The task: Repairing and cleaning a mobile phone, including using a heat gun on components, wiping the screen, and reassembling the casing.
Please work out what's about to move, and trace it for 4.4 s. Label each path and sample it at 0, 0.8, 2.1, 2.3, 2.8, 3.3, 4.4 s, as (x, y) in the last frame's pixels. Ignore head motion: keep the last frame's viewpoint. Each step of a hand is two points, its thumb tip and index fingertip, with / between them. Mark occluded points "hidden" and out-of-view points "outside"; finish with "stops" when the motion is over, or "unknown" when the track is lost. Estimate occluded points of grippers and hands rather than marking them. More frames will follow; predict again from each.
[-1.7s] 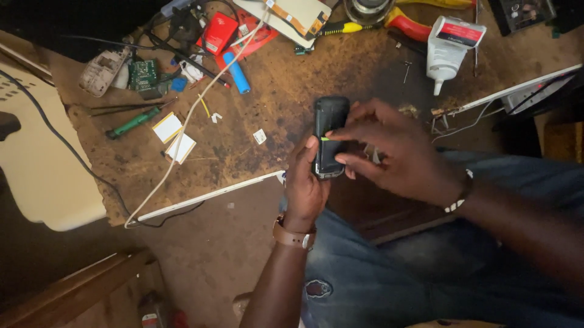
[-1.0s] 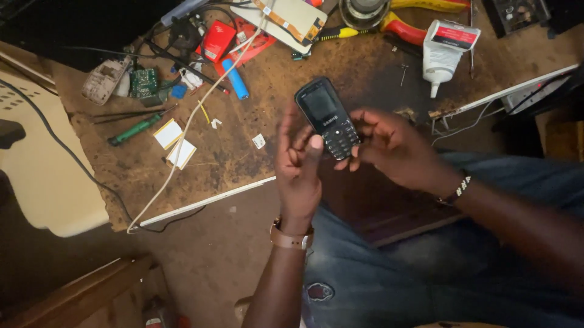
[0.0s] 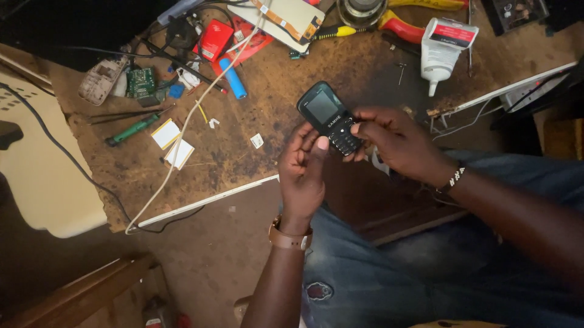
black keypad mobile phone: (330, 118) (327, 119) (330, 132) (335, 135) stops
left hand: (321, 139)/(317, 116) (319, 139)/(316, 116) (320, 140)/(315, 132) (325, 144)/(317, 134) (322, 145)/(305, 125) (324, 145)/(305, 126) (328, 143)/(310, 121)
right hand: (349, 124)/(340, 124) (347, 126)/(336, 134) (377, 157)/(370, 122) (394, 178)/(379, 128) (383, 165)/(382, 127) (371, 177)/(379, 127) (367, 178)/(379, 128)

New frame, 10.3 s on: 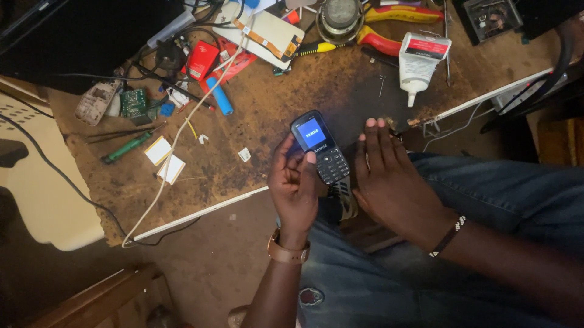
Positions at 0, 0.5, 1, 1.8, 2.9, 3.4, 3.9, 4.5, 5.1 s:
black keypad mobile phone: (320, 147) (320, 147) (320, 147) (320, 146) (296, 151) (312, 166) (321, 166) (256, 155) (257, 157)
black phone battery with green stripe: hidden hidden hidden hidden hidden (320, 178) (324, 178) (344, 135) (248, 153)
left hand: (312, 156)/(294, 135) (311, 156)/(295, 134) (311, 156)/(295, 135) (310, 156)/(295, 136) (315, 160)/(278, 128) (279, 159)/(340, 157) (285, 155)/(345, 145) (231, 155)/(282, 140) (235, 164)/(237, 113)
right hand: (355, 188)/(360, 139) (355, 189)/(359, 139) (354, 187)/(359, 138) (353, 190)/(359, 139) (354, 187)/(358, 139) (338, 174)/(328, 154) (337, 177)/(331, 157) (352, 133)/(348, 113) (304, 150)/(291, 130)

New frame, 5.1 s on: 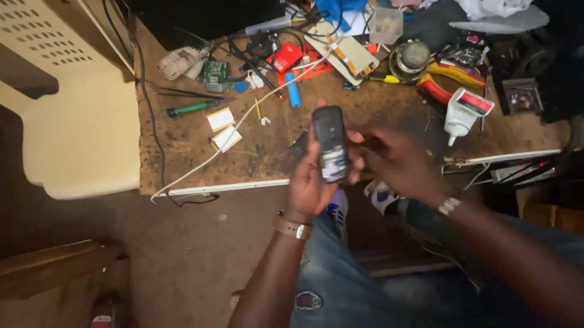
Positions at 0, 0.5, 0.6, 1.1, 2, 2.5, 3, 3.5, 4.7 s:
black keypad mobile phone: (331, 144) (366, 155) (369, 156) (368, 156) (359, 151) (331, 159) (343, 151) (346, 153) (341, 154)
white glue tube with red label: (464, 113) (464, 113) (464, 113) (464, 113) (464, 113) (464, 113) (451, 116) (488, 79) hidden
left hand: (316, 142)/(324, 104) (373, 156)/(353, 121) (377, 156)/(355, 122) (377, 156)/(353, 123) (353, 150)/(339, 126) (346, 158)/(318, 130) (360, 149)/(331, 117) (365, 154)/(336, 121) (361, 153)/(327, 118)
right hand: (361, 154)/(356, 134) (387, 186)/(377, 170) (388, 189)/(380, 172) (385, 188)/(382, 175) (379, 183)/(375, 163) (366, 206)/(351, 183) (435, 137)/(460, 88) (482, 113)/(506, 62) (393, 187)/(395, 182)

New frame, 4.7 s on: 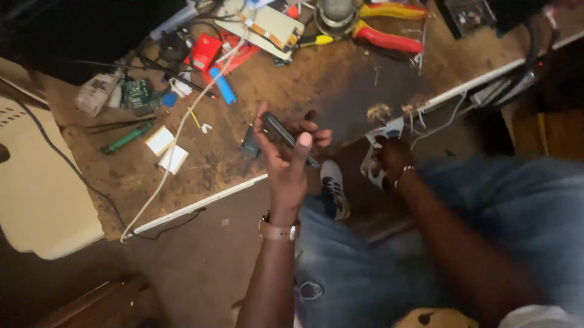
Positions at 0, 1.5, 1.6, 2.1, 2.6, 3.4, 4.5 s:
black keypad mobile phone: (289, 139) (298, 134) (301, 131) (307, 128) (316, 129) (318, 115) (284, 139)
left hand: (306, 133)/(264, 106) (322, 139)/(261, 103) (327, 144)/(264, 102) (329, 158)/(278, 104) (331, 165)/(290, 107) (312, 143)/(288, 100) (303, 138)/(240, 113)
right hand: (374, 145)/(377, 139) (329, 165)/(320, 144) (330, 162)/(319, 148) (326, 155)/(314, 112) (332, 131)/(315, 83) (351, 106)/(326, 74) (318, 162)/(314, 139)

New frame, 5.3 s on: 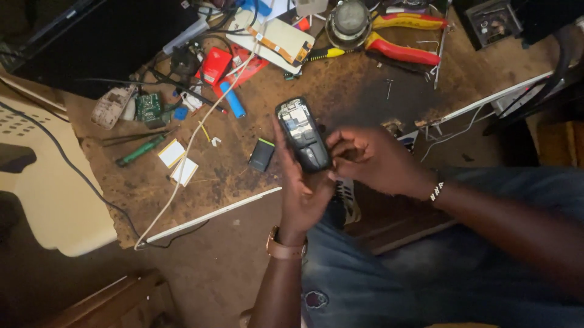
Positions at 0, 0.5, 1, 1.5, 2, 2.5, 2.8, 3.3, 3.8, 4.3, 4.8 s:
black keypad mobile phone: (303, 135) (319, 145) (324, 147) (327, 147) (330, 150) (334, 144) (332, 146) (317, 147) (231, 147) (228, 142) (284, 138)
black phone front casing with keypad: hidden hidden hidden hidden hidden hidden (338, 146) (348, 146) (358, 81) (283, 136) (257, 132)
left hand: (336, 170)/(273, 120) (335, 173)/(294, 119) (340, 180)/(302, 128) (342, 181)/(309, 128) (335, 178)/(314, 125) (347, 175)/(319, 121) (332, 166)/(320, 123) (298, 162)/(307, 137) (223, 168)/(247, 131) (212, 165)/(224, 136) (269, 152)/(284, 122)
right hand: (331, 164)/(320, 148) (337, 168)/(322, 116) (341, 151)/(326, 102) (342, 139)/(330, 105) (364, 129)/(348, 114) (346, 137)/(331, 100) (340, 138)/(332, 95) (349, 123)/(343, 84) (379, 77)/(381, 54) (314, 170)/(304, 113) (364, 109)/(355, 100)

